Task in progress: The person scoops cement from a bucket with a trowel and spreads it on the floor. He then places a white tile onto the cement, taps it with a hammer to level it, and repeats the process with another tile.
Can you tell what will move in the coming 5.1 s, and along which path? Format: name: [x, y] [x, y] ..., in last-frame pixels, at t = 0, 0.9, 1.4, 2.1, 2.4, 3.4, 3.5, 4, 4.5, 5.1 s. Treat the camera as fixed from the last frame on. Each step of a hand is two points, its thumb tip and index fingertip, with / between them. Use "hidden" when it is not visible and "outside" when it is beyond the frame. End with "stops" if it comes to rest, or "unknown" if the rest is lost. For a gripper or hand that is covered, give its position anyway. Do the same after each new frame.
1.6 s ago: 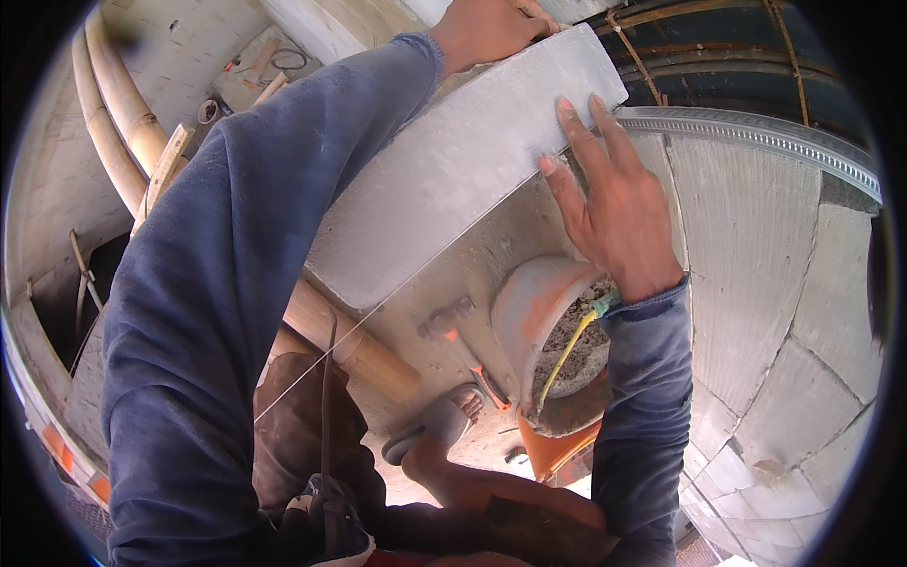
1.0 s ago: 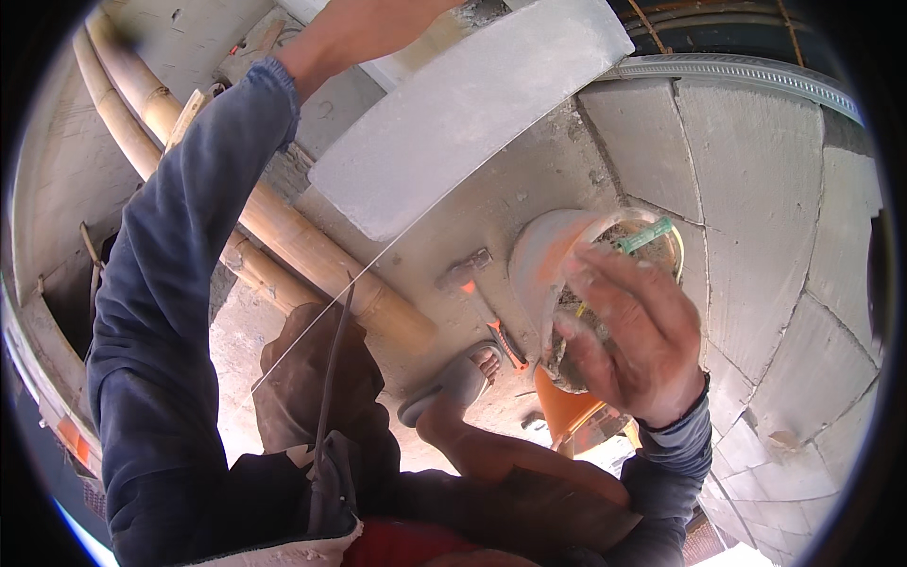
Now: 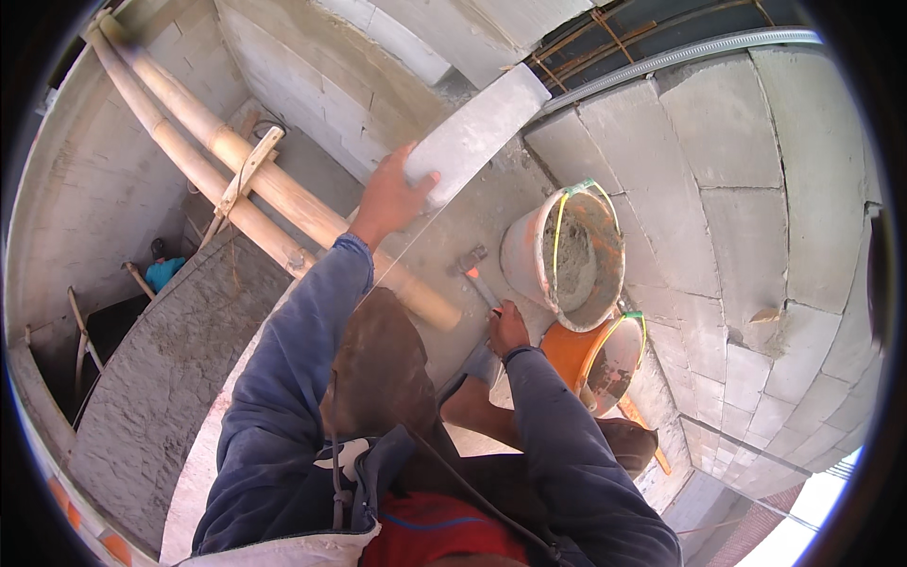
hammer with orange and black handle: [483, 288] [503, 177] [496, 183] [508, 343] [555, 420] [611, 488] stops
metal trowel with wooden handle: hidden hidden hidden hidden [580, 381] [571, 380] [577, 378] [570, 444] [561, 420] [463, 312]
left hand: [435, 174]/[408, 145] [437, 174]/[413, 144] [436, 173]/[411, 144] [277, 281]/[268, 251] [404, 397]/[406, 368] [434, 395]/[436, 364] [427, 397]/[429, 365] [454, 393]/[461, 364] [455, 393]/[462, 365] [416, 486]/[399, 461]
right hand: [492, 314]/[502, 304] [517, 222]/[519, 192] [513, 230]/[515, 199] [517, 363]/[520, 358] [556, 423]/[550, 410] [590, 391]/[594, 385] [595, 397]/[600, 385] [569, 478]/[582, 461] [552, 452]/[542, 441] [484, 339]/[488, 319]

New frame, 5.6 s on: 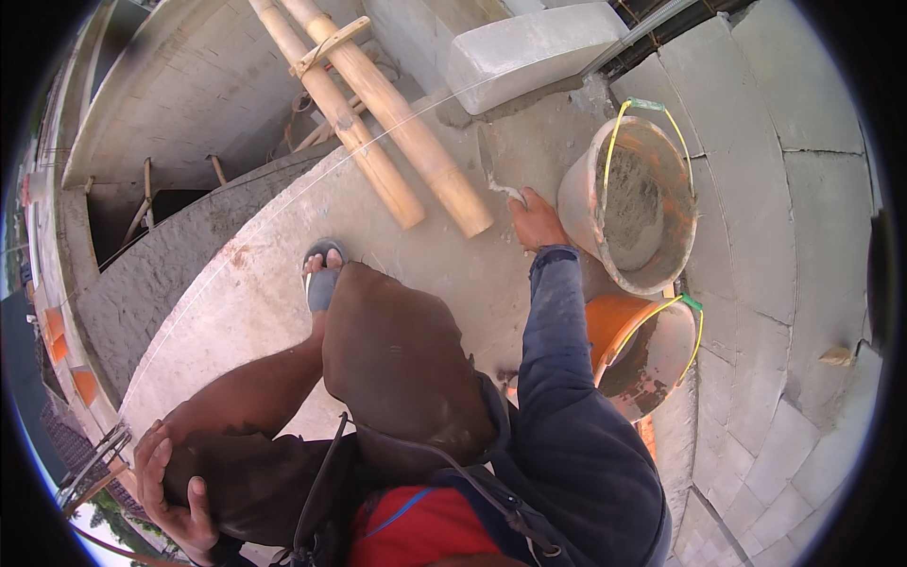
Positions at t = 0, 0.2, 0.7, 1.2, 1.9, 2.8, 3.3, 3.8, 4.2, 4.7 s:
metal trowel with wooden handle: [493, 180] [480, 169] [491, 142] [493, 156] [578, 96] [506, 147] [485, 146] [585, 127] [590, 107] [527, 173]
left hand: [197, 475]/[167, 437] [197, 462]/[166, 418] [201, 458]/[178, 404] [207, 454]/[180, 405] [205, 449]/[177, 397] [209, 437]/[176, 381] [209, 452]/[178, 395] [206, 466]/[178, 405] [210, 476]/[176, 411] [194, 457]/[175, 402]
right hand: [513, 199]/[520, 193] [499, 187]/[503, 189] [506, 149]/[516, 143] [509, 169]/[518, 161] [575, 103]/[564, 99] [508, 169]/[494, 172] [483, 155]/[471, 159] [553, 151]/[582, 146] [569, 134]/[589, 125] [521, 215]/[534, 185]

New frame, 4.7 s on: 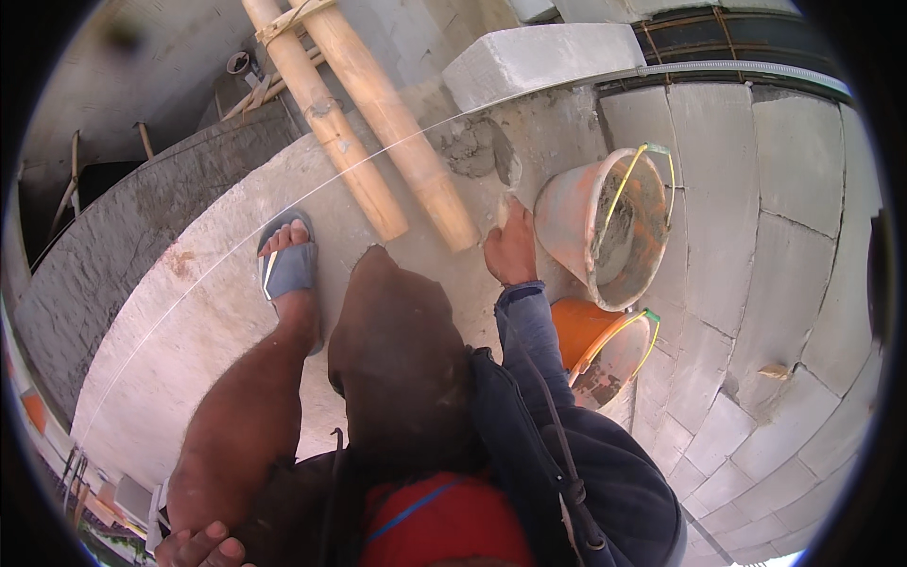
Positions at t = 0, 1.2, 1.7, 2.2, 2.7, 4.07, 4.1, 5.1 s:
metal trowel with wooden handle: [507, 179] [582, 259] [587, 235] [488, 159] [460, 173] [410, 244] [398, 245] [203, 285]
left hand: outside/[248, 566] outside/[260, 547] outside/[284, 555] outside/[267, 563] outside/[250, 554] [370, 549]/[342, 521] [374, 545]/[350, 516] [267, 529]/[259, 494]
right hand: [500, 223]/[514, 193] [585, 294]/[581, 265] [570, 295]/[590, 264] [507, 199]/[502, 177] [472, 192]/[470, 193] [466, 291]/[462, 256] [445, 282]/[440, 249] [212, 305]/[216, 307]

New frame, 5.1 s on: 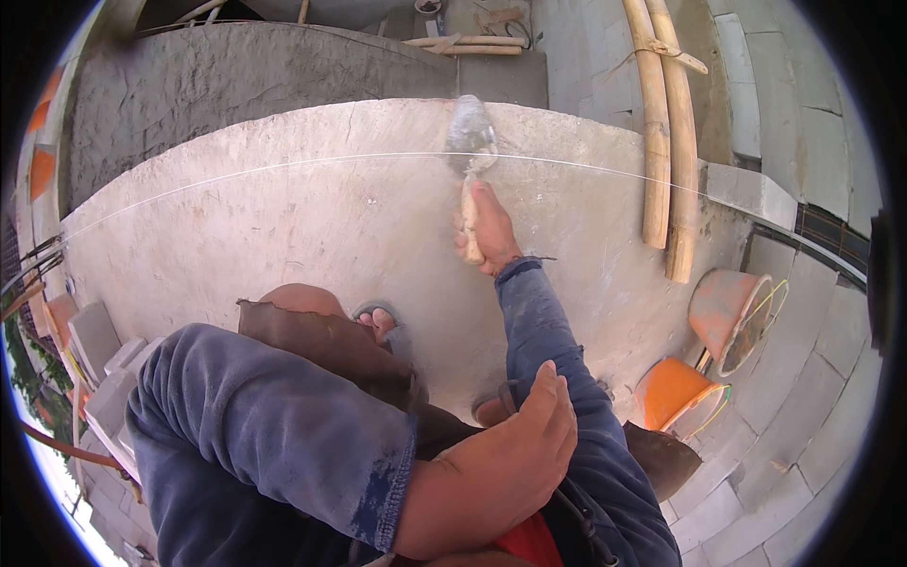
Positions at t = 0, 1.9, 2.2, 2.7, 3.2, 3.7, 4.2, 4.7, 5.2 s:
metal trowel with wooden handle: [471, 163] hidden hidden hidden hidden hidden hidden hidden [735, 370]
long white concrete block: hidden [220, 469] [220, 469] [220, 469] [220, 469] [220, 465] [237, 496] [398, 287] [501, 164]
left hand: [537, 469]/[554, 418] [206, 434]/[177, 437] [201, 471]/[167, 477] [193, 455]/[168, 472] [293, 563]/[290, 551] [286, 551]/[274, 540] outside [160, 414]/[157, 383] [241, 199]/[260, 180]

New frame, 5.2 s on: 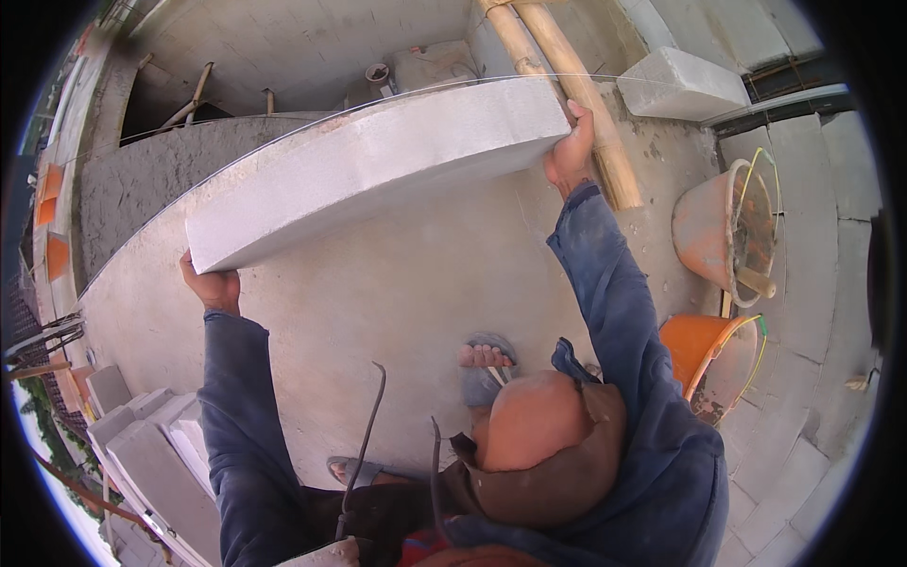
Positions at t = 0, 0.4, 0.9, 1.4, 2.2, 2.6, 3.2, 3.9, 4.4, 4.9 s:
long white concrete block: [376, 163] [382, 148] [385, 140] [398, 142] [394, 151] [393, 179] [391, 161] [383, 148] [365, 149] [367, 148]
left hand: [191, 249]/[202, 233] [196, 226]/[208, 212] [200, 208]/[212, 192] [190, 216]/[202, 200] [245, 263]/[241, 257] [221, 203]/[236, 190] [224, 188]/[237, 185] [216, 178]/[230, 170] [232, 177]/[242, 172] [243, 168]/[248, 166]
right hand: [576, 103]/[544, 90] [592, 94]/[556, 78] [604, 94]/[570, 75] [584, 106]/[558, 88] [576, 118]/[541, 97] [605, 129]/[566, 114] [584, 92]/[552, 82] [583, 73]/[546, 68] [589, 71]/[552, 66] [595, 70]/[551, 64]

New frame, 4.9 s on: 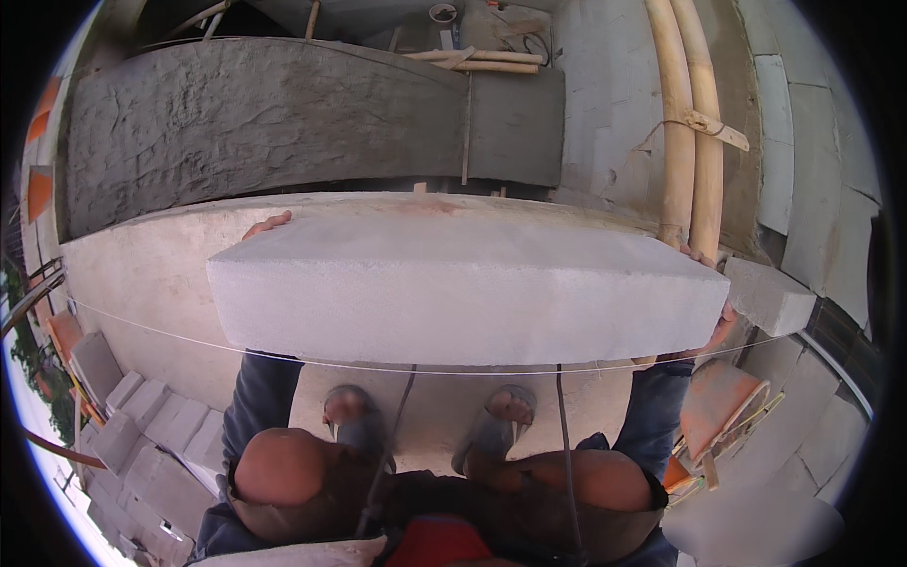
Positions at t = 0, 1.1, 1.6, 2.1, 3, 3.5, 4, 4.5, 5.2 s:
long white concrete block: [475, 291] [489, 278] [491, 261] [506, 246] [469, 323] [449, 370] [396, 336] [430, 384] [408, 380]
left hand: [282, 239]/[286, 218] [251, 247]/[262, 213] [237, 245]/[253, 213] [230, 231]/[250, 199] [245, 300]/[256, 262] [268, 280]/[282, 242] [241, 331]/[220, 286] [333, 432]/[372, 385] [317, 437]/[333, 389]
right hand: [731, 304]/[701, 255] [724, 283]/[702, 243] [720, 277]/[704, 248] [719, 274]/[701, 249] [689, 322]/[666, 289] [642, 384]/[617, 360] [633, 431]/[638, 414] [630, 410]/[628, 406] [529, 339]/[529, 318]

